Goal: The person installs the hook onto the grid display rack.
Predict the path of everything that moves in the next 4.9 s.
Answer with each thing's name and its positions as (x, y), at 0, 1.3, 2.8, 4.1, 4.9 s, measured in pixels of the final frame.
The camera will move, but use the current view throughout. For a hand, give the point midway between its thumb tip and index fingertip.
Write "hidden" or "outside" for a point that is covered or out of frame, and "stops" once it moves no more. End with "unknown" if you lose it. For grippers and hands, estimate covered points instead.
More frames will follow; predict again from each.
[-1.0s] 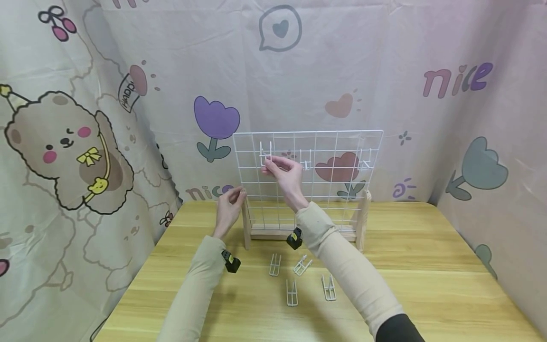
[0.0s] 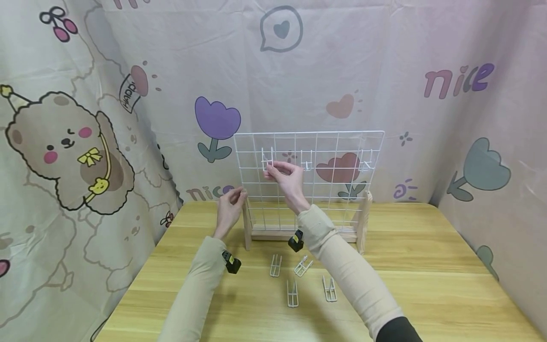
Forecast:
white wire hook: (330, 290) (330, 290) (330, 290) (329, 289) (339, 280)
right hand: (262, 165) (265, 179) (297, 240) (325, 282) (337, 280)

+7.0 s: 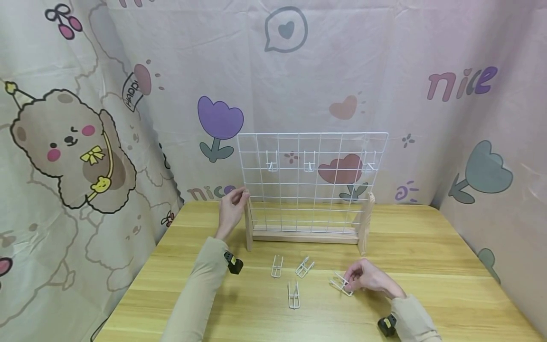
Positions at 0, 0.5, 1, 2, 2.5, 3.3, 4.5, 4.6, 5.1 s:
white wire hook: (342, 284) (341, 284) (341, 284) (337, 269) (336, 254) (340, 239) (345, 206) (346, 203) (347, 193)
right hand: (342, 291) (342, 292) (342, 291) (335, 274) (334, 258) (336, 244) (343, 209) (343, 206) (343, 196)

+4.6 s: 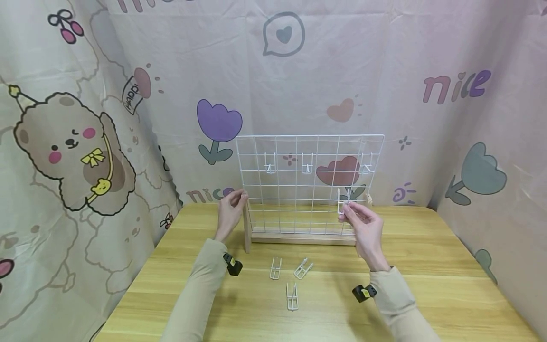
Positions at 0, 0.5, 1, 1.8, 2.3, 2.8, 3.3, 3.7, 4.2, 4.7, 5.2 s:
white wire hook: (344, 204) (344, 194) (345, 190) (344, 191) (344, 193) stops
right hand: (341, 207) (341, 197) (342, 193) (341, 192) (342, 195) (341, 197) (341, 200) (341, 201) (341, 204) (341, 205) (334, 218)

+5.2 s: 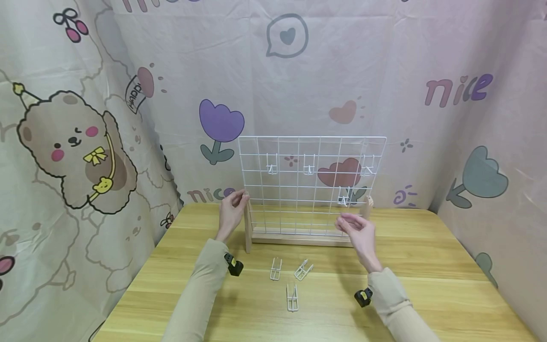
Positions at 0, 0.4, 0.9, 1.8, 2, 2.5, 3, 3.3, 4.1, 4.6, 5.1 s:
white wire hook: (303, 270) (303, 270) (302, 270) (315, 270) stops
right hand: (335, 219) (315, 243) (298, 266) (311, 264) (314, 265) (315, 267) (315, 271) (315, 272) (316, 274) stops

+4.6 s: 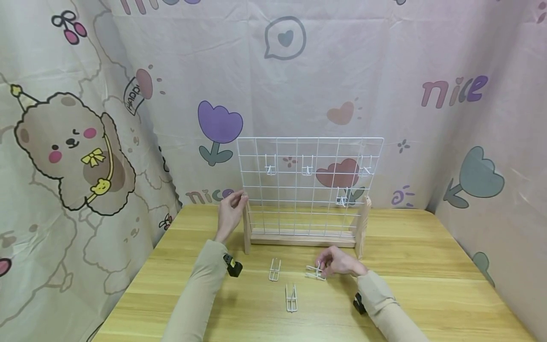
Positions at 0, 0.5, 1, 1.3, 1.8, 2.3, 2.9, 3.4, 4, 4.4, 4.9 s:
white wire hook: (316, 273) (316, 274) (316, 275) (318, 275) (317, 273) (313, 267) (306, 258) (301, 250) (296, 235) (295, 226) (294, 213)
right hand: (316, 276) (317, 278) (318, 280) (319, 281) (319, 280) (314, 276) (305, 267) (298, 257) (294, 243) (293, 234) (290, 220)

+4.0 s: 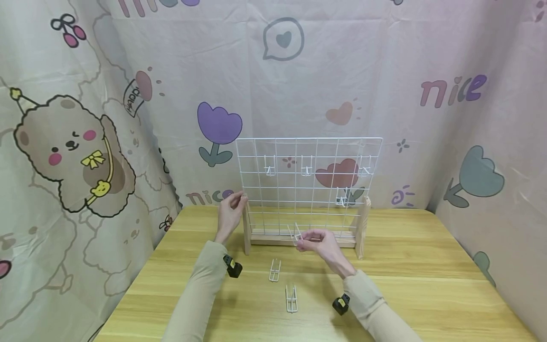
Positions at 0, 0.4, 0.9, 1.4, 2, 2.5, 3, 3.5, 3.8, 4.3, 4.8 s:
white wire hook: (296, 236) (295, 226) (293, 214) (291, 200) (287, 192) (286, 192) (284, 194) stops
right hand: (293, 244) (292, 234) (290, 221) (286, 208) (282, 198) (281, 197) (280, 199) (280, 202) (280, 204) stops

